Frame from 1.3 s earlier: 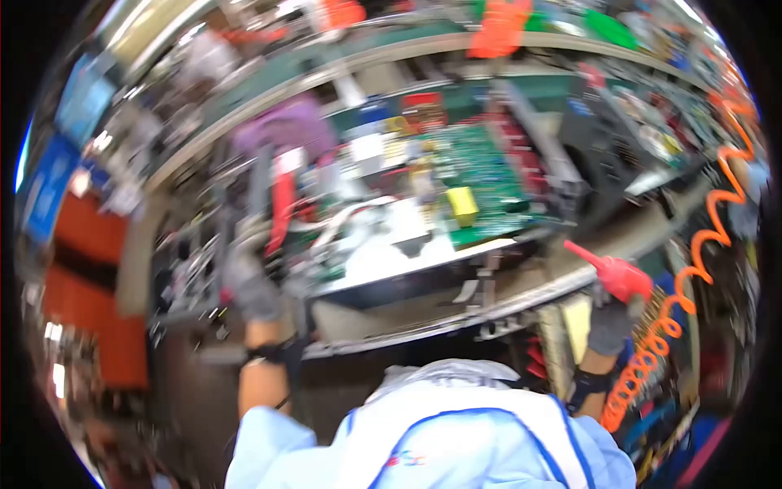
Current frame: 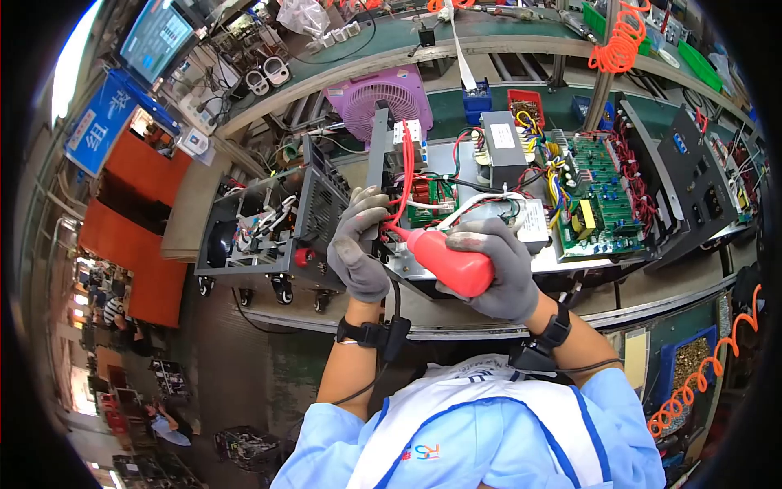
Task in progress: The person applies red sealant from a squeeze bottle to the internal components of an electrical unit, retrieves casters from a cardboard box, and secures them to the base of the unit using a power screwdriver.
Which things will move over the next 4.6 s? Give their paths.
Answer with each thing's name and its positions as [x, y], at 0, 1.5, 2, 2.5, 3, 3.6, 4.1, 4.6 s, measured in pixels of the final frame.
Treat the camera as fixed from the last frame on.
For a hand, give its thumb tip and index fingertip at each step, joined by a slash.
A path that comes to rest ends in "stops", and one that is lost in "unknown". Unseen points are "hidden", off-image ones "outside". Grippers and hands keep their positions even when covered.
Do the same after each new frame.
red squeeze bottle: [450, 260] [452, 215] [415, 232] [418, 206] [420, 208] [425, 240] [439, 280] [414, 276]
left hand: [337, 238]/[385, 214] [368, 245]/[382, 201] [357, 244]/[372, 205] stops
right hand: [447, 280]/[456, 241] [441, 236]/[447, 191] [412, 250]/[404, 208] [410, 229]/[409, 185] [414, 228]/[410, 183] [429, 260]/[407, 221] [442, 306]/[431, 258] [418, 298]/[398, 256]

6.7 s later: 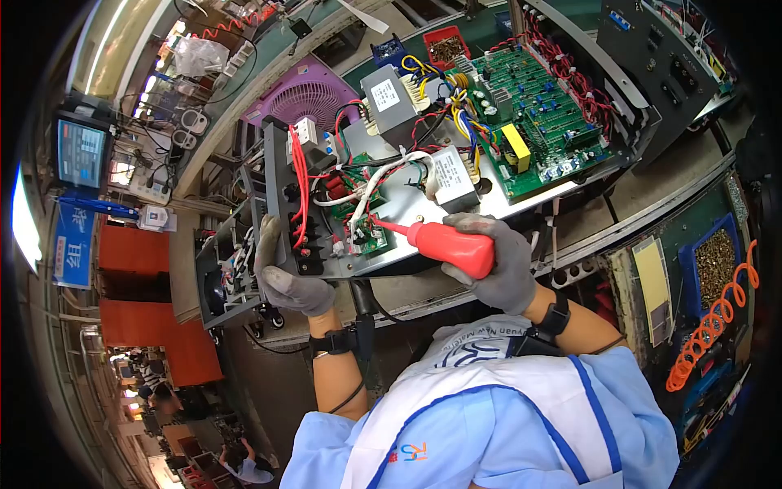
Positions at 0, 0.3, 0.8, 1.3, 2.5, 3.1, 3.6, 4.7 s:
red squeeze bottle: [451, 247] [452, 252] [454, 261] [460, 253] [418, 246] [427, 234] [454, 239] [416, 175]
left hand: [267, 269]/[268, 228] [268, 269]/[269, 227] [268, 269]/[268, 228] [266, 269]/[269, 227] [354, 236]/[320, 195] [397, 224]/[335, 178] [382, 223]/[327, 180] [281, 246]/[268, 240]
right hand: [446, 269]/[462, 226] [445, 273]/[464, 233] [446, 282]/[467, 238] [451, 277]/[469, 237] [431, 269]/[428, 239] [432, 249]/[441, 220] [446, 255]/[473, 220] [434, 172]/[384, 160]

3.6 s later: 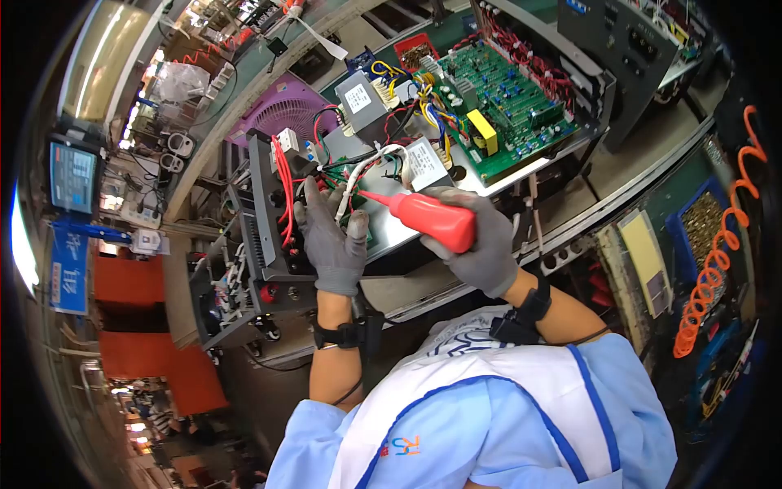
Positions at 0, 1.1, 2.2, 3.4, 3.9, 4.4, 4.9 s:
red squeeze bottle: [433, 220] [389, 162] [364, 127] [367, 145] [365, 130] [374, 126] [364, 58]
left hand: [363, 213]/[309, 181] [270, 244]/[256, 239] [270, 243]/[259, 237] [270, 241]/[259, 237] [268, 244]/[261, 234] [265, 248]/[261, 230] [266, 250]/[263, 229]
right hand: [427, 238]/[447, 198] [405, 157]/[358, 150] [376, 138]/[349, 125] [381, 154]/[353, 143] [369, 136]/[356, 117] [374, 135]/[367, 116] [377, 76]/[335, 40]

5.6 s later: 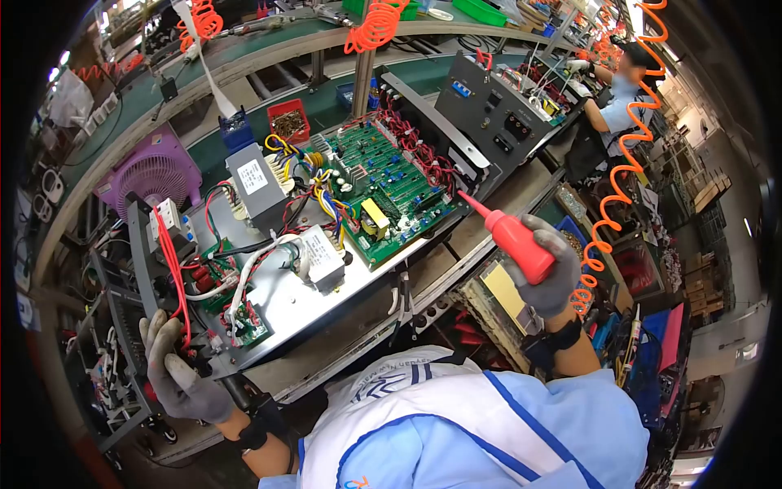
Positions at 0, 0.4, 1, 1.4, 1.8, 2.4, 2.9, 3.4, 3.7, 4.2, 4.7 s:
red squeeze bottle: [518, 243] [520, 241] [505, 230] [505, 231] [509, 229] [517, 240] [476, 249] [472, 243] [495, 253] [498, 238] [486, 221]
right hand: [506, 258]/[540, 233] [512, 251]/[540, 232] [507, 235]/[521, 225] [510, 235]/[521, 226] [520, 232]/[520, 226] [519, 245]/[533, 233] [481, 271]/[476, 254] [480, 276]/[472, 265] [506, 275]/[497, 254] [505, 258]/[502, 238] [490, 238]/[487, 220]

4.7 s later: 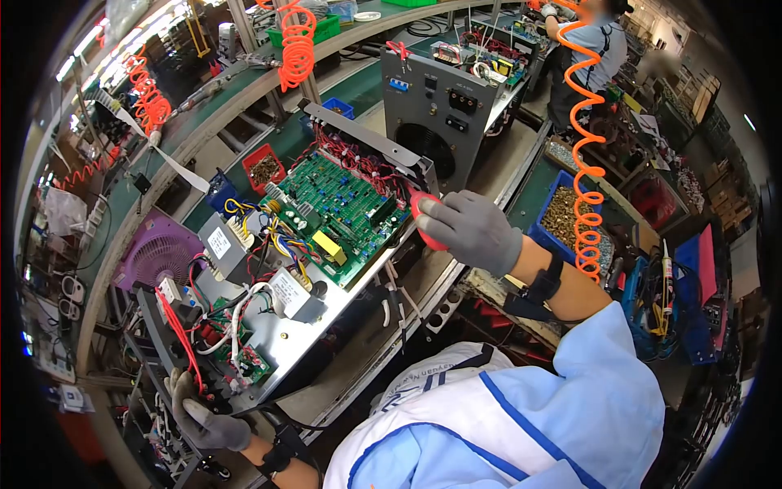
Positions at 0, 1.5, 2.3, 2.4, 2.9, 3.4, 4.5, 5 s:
red squeeze bottle: [428, 219] [419, 220] [425, 233] [429, 233] [498, 218] [487, 262] [465, 268] [438, 263]
left hand: [185, 404]/[178, 381] [190, 404]/[179, 381] [187, 404]/[178, 381] [188, 404]/[179, 381] [189, 403]/[179, 379] [187, 408]/[179, 386] [170, 396]/[162, 379] [175, 400]/[167, 381]
right hand: [441, 233]/[426, 219] [449, 230]/[428, 210] [453, 245]/[432, 229] [455, 246]/[436, 228] [521, 213]/[512, 198] [495, 260]/[494, 248] [463, 260]/[473, 243] [430, 256]/[443, 240]

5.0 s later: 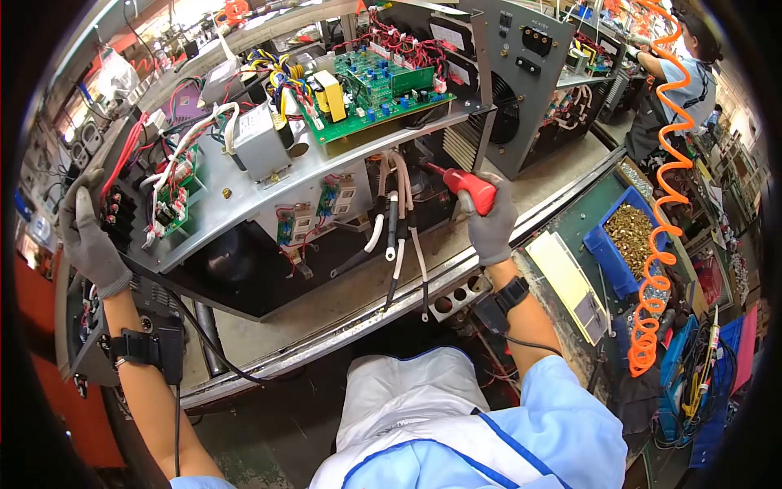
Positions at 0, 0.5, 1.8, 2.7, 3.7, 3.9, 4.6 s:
red squeeze bottle: [470, 189] [503, 206] [632, 222] [638, 232] stops
bunch of white cables with black ends: [393, 220] [393, 220] [393, 220] [393, 220] [396, 236] [396, 239] [393, 253]
left hand: [79, 194]/[88, 175] [78, 193]/[85, 173] [98, 203]/[95, 183] [97, 214]/[76, 210] [365, 206]/[367, 208] [361, 247]/[365, 254] [373, 268]/[365, 254]
right hand: [462, 190]/[485, 174] [517, 203]/[520, 197] [618, 255]/[619, 244] [568, 218]/[568, 198] [405, 199]/[402, 188] [394, 233]/[376, 215] [372, 255]/[365, 240]

